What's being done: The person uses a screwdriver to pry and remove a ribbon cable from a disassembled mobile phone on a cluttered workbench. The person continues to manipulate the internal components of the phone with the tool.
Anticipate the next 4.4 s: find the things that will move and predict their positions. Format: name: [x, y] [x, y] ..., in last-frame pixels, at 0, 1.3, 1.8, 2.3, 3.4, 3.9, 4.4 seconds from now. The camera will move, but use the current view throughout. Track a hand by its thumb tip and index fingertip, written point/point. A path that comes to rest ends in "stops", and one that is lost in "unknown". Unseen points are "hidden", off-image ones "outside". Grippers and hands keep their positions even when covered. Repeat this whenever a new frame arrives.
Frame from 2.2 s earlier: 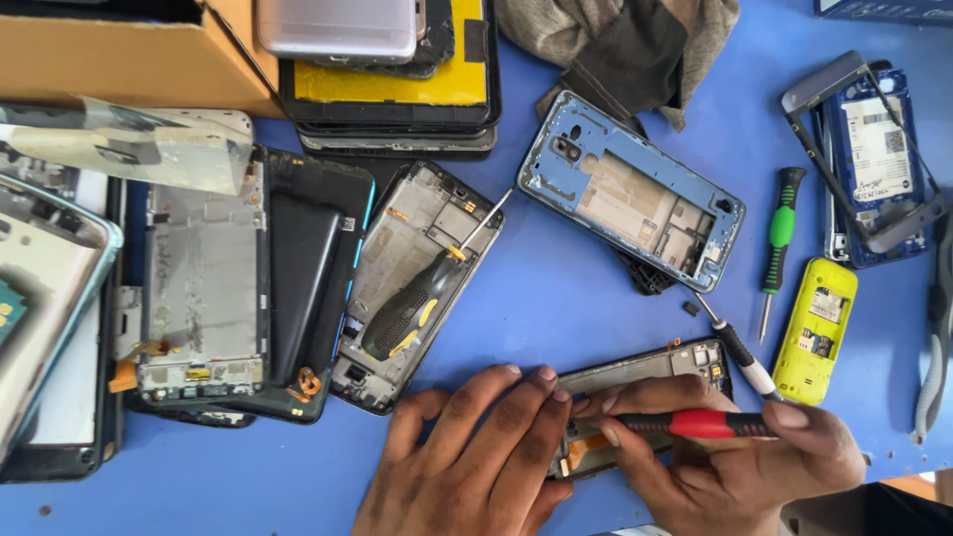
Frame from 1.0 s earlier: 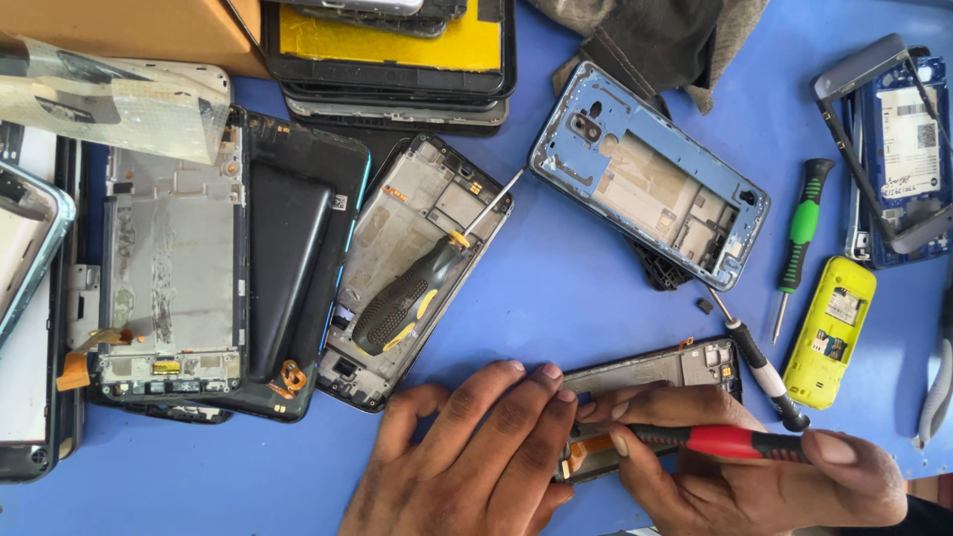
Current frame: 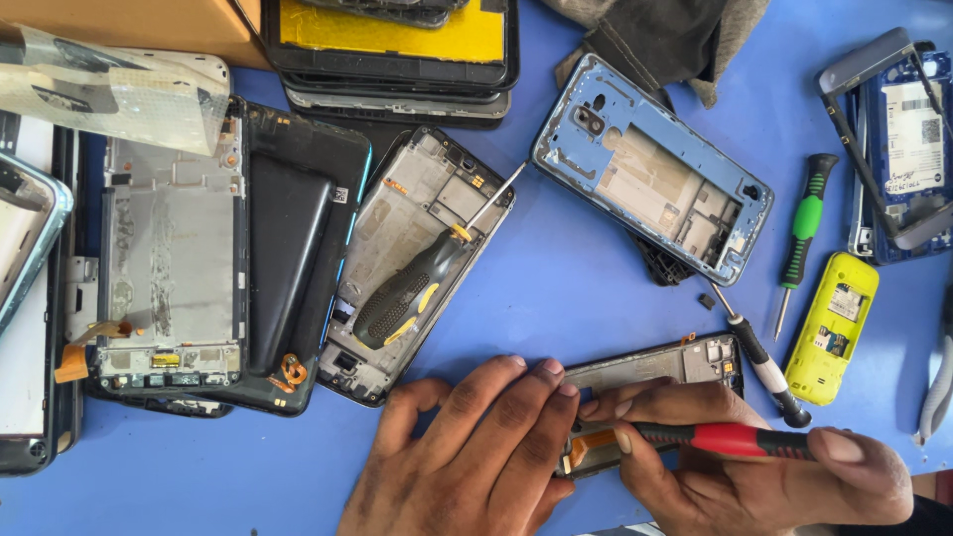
red and black screwdriver: [715, 438] [718, 434] [722, 431] [725, 445] [734, 427] [733, 439] [730, 421]
right hand: [809, 434]/[650, 415] [813, 412]/[658, 422] [830, 405]/[659, 426] [827, 443]/[666, 426] [670, 453]/[635, 384] [815, 431]/[687, 458] [628, 419]/[641, 398]

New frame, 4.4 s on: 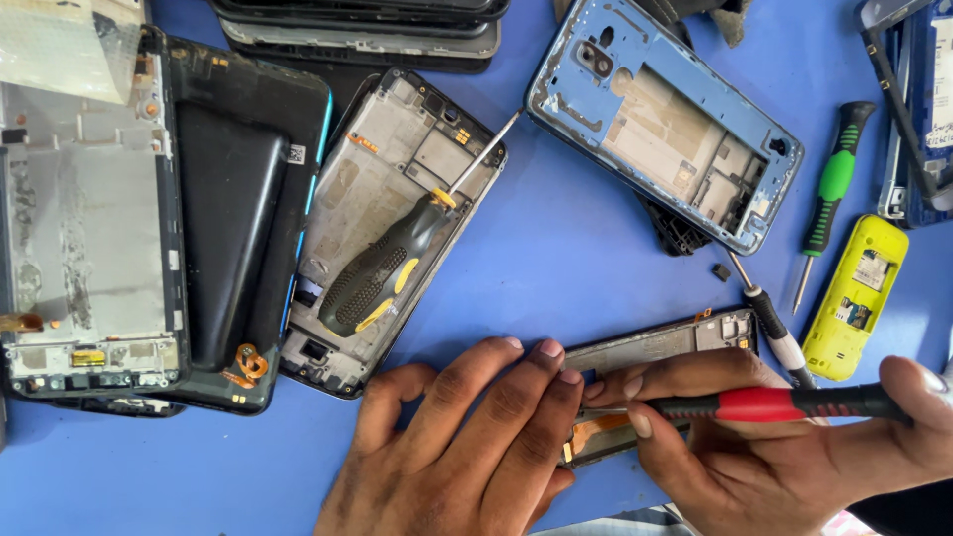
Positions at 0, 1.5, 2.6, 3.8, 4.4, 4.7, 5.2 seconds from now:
red and black screwdriver: [744, 405] [735, 418] [742, 415] [742, 457] [751, 432] [744, 445] [730, 509]
right hand: [631, 404]/[645, 382] [648, 429]/[684, 396] [834, 411]/[662, 437] [614, 441]/[615, 420] [640, 438]/[649, 385] [889, 403]/[652, 409] [642, 477]/[642, 444]

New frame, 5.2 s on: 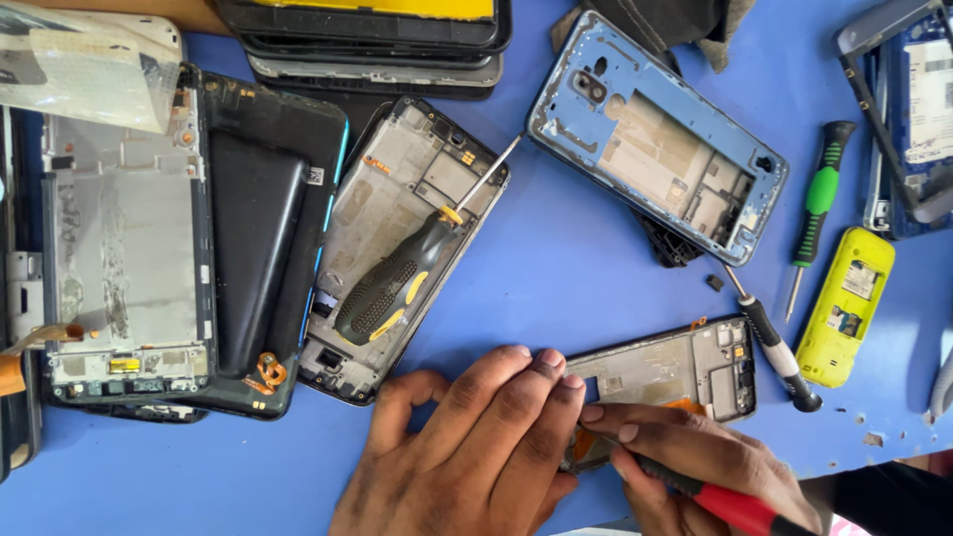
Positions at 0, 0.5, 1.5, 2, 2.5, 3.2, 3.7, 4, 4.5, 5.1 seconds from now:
red and black screwdriver: [721, 502] [716, 494] [732, 483] [791, 398] [824, 435] [863, 448] [806, 465] [836, 504] [772, 463] [746, 454]
phone chassis with orange ribbon cable: [645, 393] [646, 393] [652, 400] [663, 415] [671, 433] [680, 495] [671, 488] [683, 458] [669, 434] [671, 425]
left hand: [566, 482]/[569, 384] [575, 475]/[562, 381] [570, 496]/[568, 383] [574, 516]/[577, 400] [578, 522]/[580, 418] outside/[587, 476] outside/[587, 471] outside/[590, 436] outside/[561, 414] [608, 407]/[569, 378]
right hand: [637, 475]/[637, 441] [637, 448]/[644, 435] [770, 499]/[606, 425] [703, 411]/[905, 364] [788, 430]/[952, 392] [899, 466]/outside [762, 456]/[928, 420] [775, 472]/outside [715, 438]/[893, 454] [689, 429]/[806, 430]

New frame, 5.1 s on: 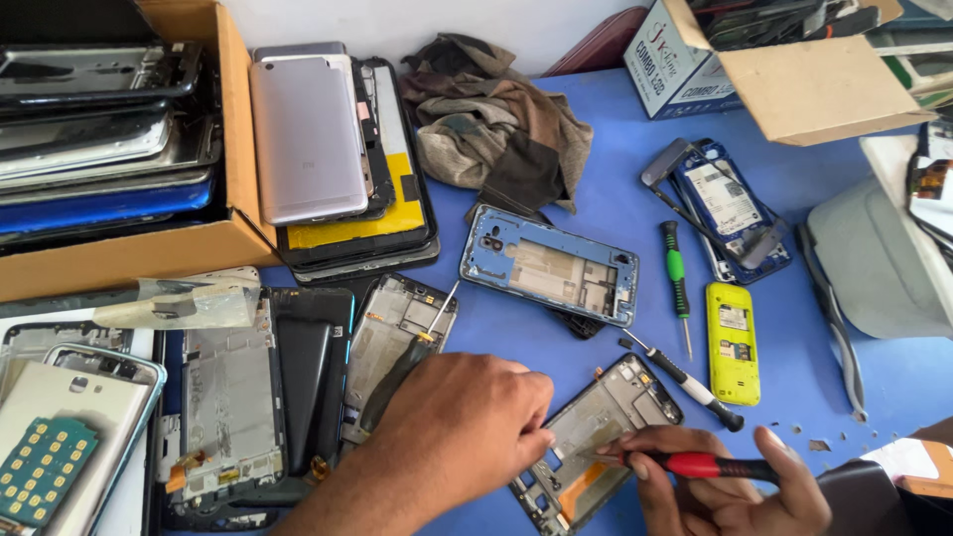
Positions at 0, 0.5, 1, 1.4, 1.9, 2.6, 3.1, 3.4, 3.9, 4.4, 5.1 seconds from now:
red and black screwdriver: [685, 465] [687, 462] [679, 463] [708, 440] [713, 453] [665, 519] [623, 529] [599, 535] [594, 525] [605, 529] [608, 532]
phone chassis with orange ribbon cable: [594, 445] [587, 428] [589, 446] [590, 476] [593, 487] [584, 464] [583, 458] [579, 451] [582, 442] stops
left hand: [548, 446]/[514, 431] [543, 434]/[524, 407] [545, 442]/[522, 419] [546, 465]/[520, 439] [563, 490]/[521, 446] [553, 469]/[520, 432] [557, 469]/[516, 436] [548, 465]/[514, 432] [549, 463]/[512, 430] stops
right hand: [641, 459]/[713, 428] [635, 463]/[638, 454] [641, 457]/[749, 434] [690, 443]/[773, 386] [689, 457]/[788, 394] [606, 524]/[621, 487] outside/[580, 531] [576, 530]/[594, 509] [584, 525]/[604, 515] [582, 534]/[596, 519] [571, 524]/[597, 518]

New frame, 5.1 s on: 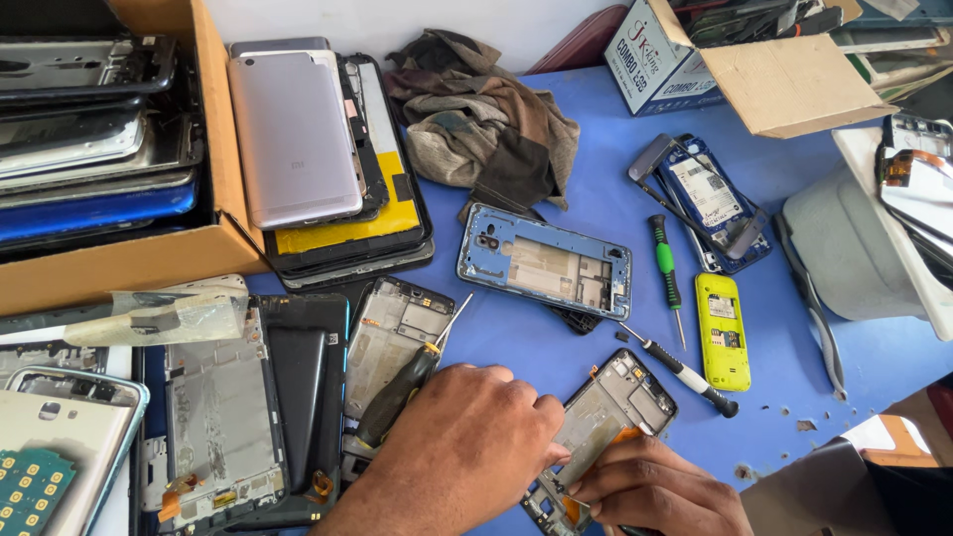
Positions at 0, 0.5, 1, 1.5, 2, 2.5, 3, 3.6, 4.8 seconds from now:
red and black screwdriver: [624, 526] [623, 520] [623, 516] [616, 518] [619, 519] [621, 520] [634, 521] hidden outside
right hand: [587, 521]/[612, 512] [586, 519]/[608, 508] [593, 514]/[615, 508] [586, 522]/[611, 514] [581, 520]/[604, 511] [579, 506]/[600, 505] [595, 514]/[608, 506] [578, 520]/[601, 509] [598, 505]/[606, 507]

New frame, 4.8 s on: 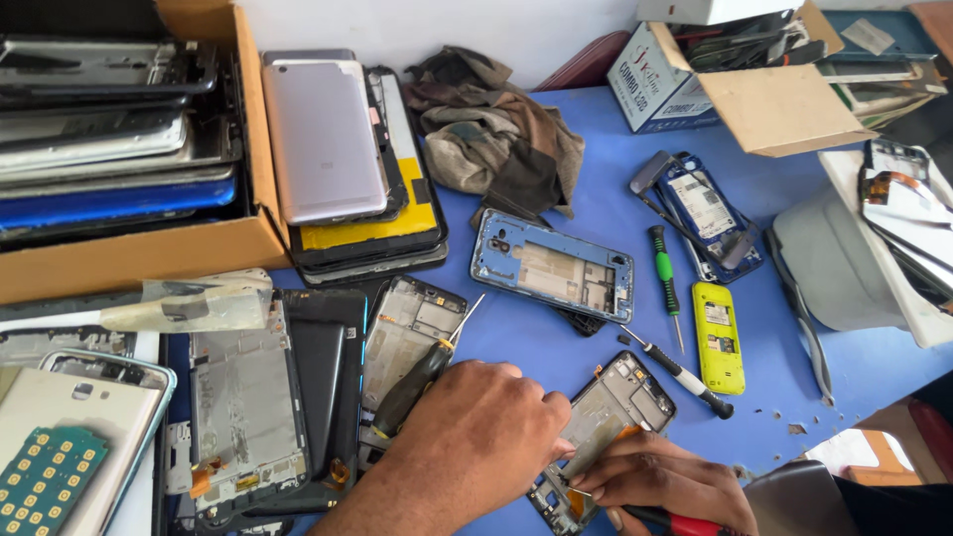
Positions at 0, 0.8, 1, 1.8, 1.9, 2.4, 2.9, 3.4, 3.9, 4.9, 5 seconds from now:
red and black screwdriver: [677, 523] [628, 510] [628, 510] [628, 510] [627, 509] [627, 508] [626, 506] hidden hidden hidden hidden
right hand: [602, 495]/[609, 496] [585, 498]/[603, 495] [585, 497]/[603, 494] [582, 491]/[601, 490] [581, 488]/[599, 490] [584, 493]/[597, 486] [584, 500]/[602, 492] stops

